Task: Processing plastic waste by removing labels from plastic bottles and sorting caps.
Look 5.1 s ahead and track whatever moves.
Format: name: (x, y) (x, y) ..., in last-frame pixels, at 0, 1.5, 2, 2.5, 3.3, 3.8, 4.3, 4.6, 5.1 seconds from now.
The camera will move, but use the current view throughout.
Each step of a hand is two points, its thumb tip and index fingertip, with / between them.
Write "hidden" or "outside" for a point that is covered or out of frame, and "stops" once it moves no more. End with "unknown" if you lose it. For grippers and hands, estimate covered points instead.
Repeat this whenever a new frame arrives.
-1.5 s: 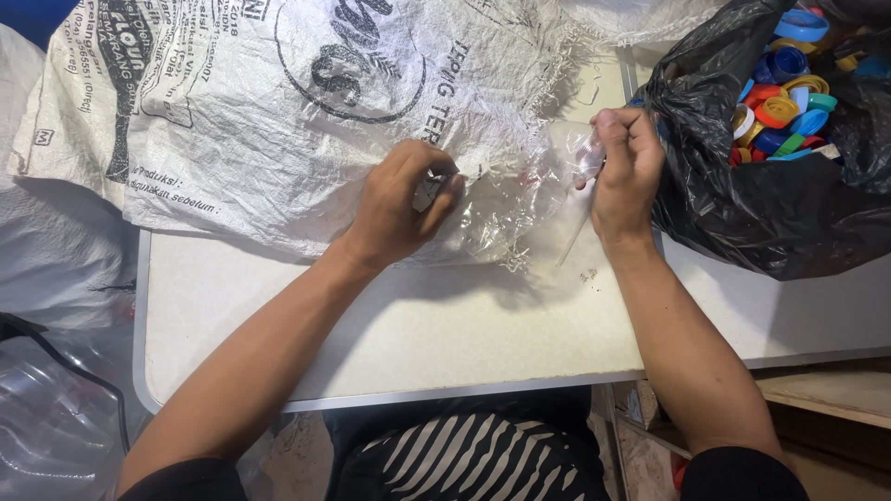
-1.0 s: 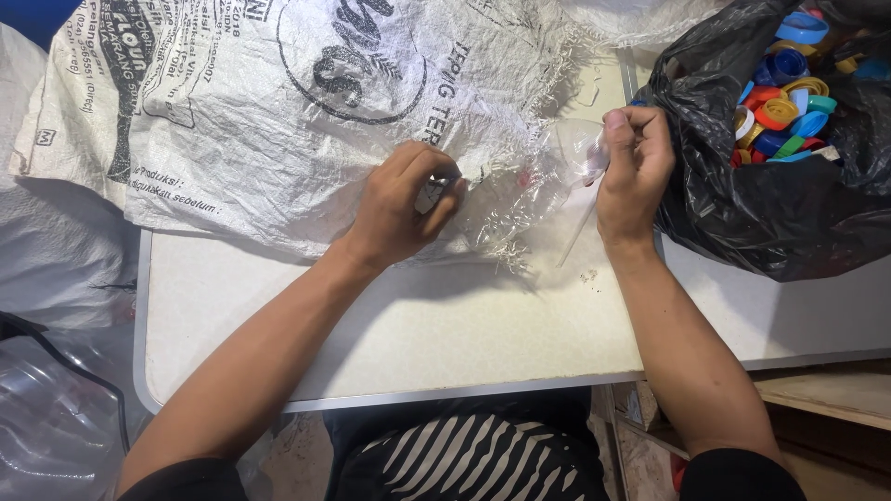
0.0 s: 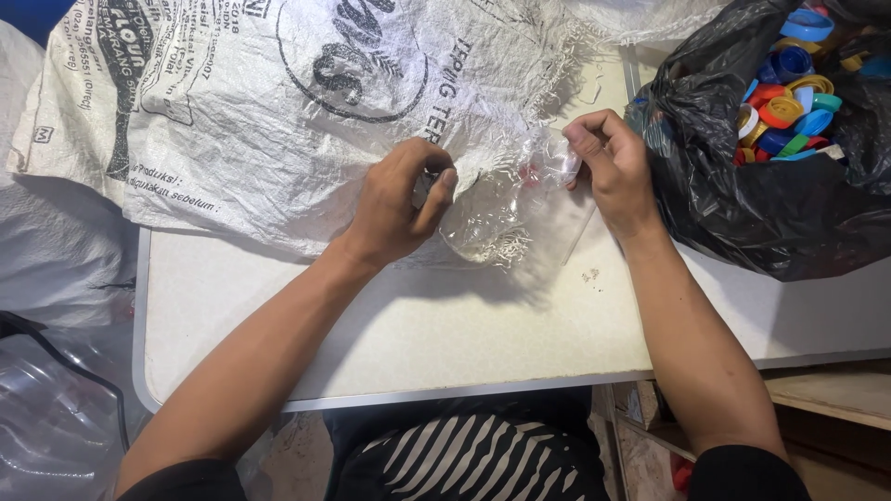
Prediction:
clear plastic bag: (521, 198) (548, 184) hidden hidden hidden hidden hidden hidden hidden
left hand: (451, 173)/(444, 169) (428, 173)/(421, 170) (461, 195)/(453, 189) (481, 214)/(473, 212) (486, 219)/(471, 207) (488, 219)/(474, 209) (487, 224)/(475, 211) stops
right hand: (573, 128)/(571, 135) (626, 107)/(617, 129) (517, 179)/(516, 163) (508, 217)/(502, 204) (541, 181)/(542, 155) (534, 185)/(544, 168) (537, 174)/(539, 153) stops

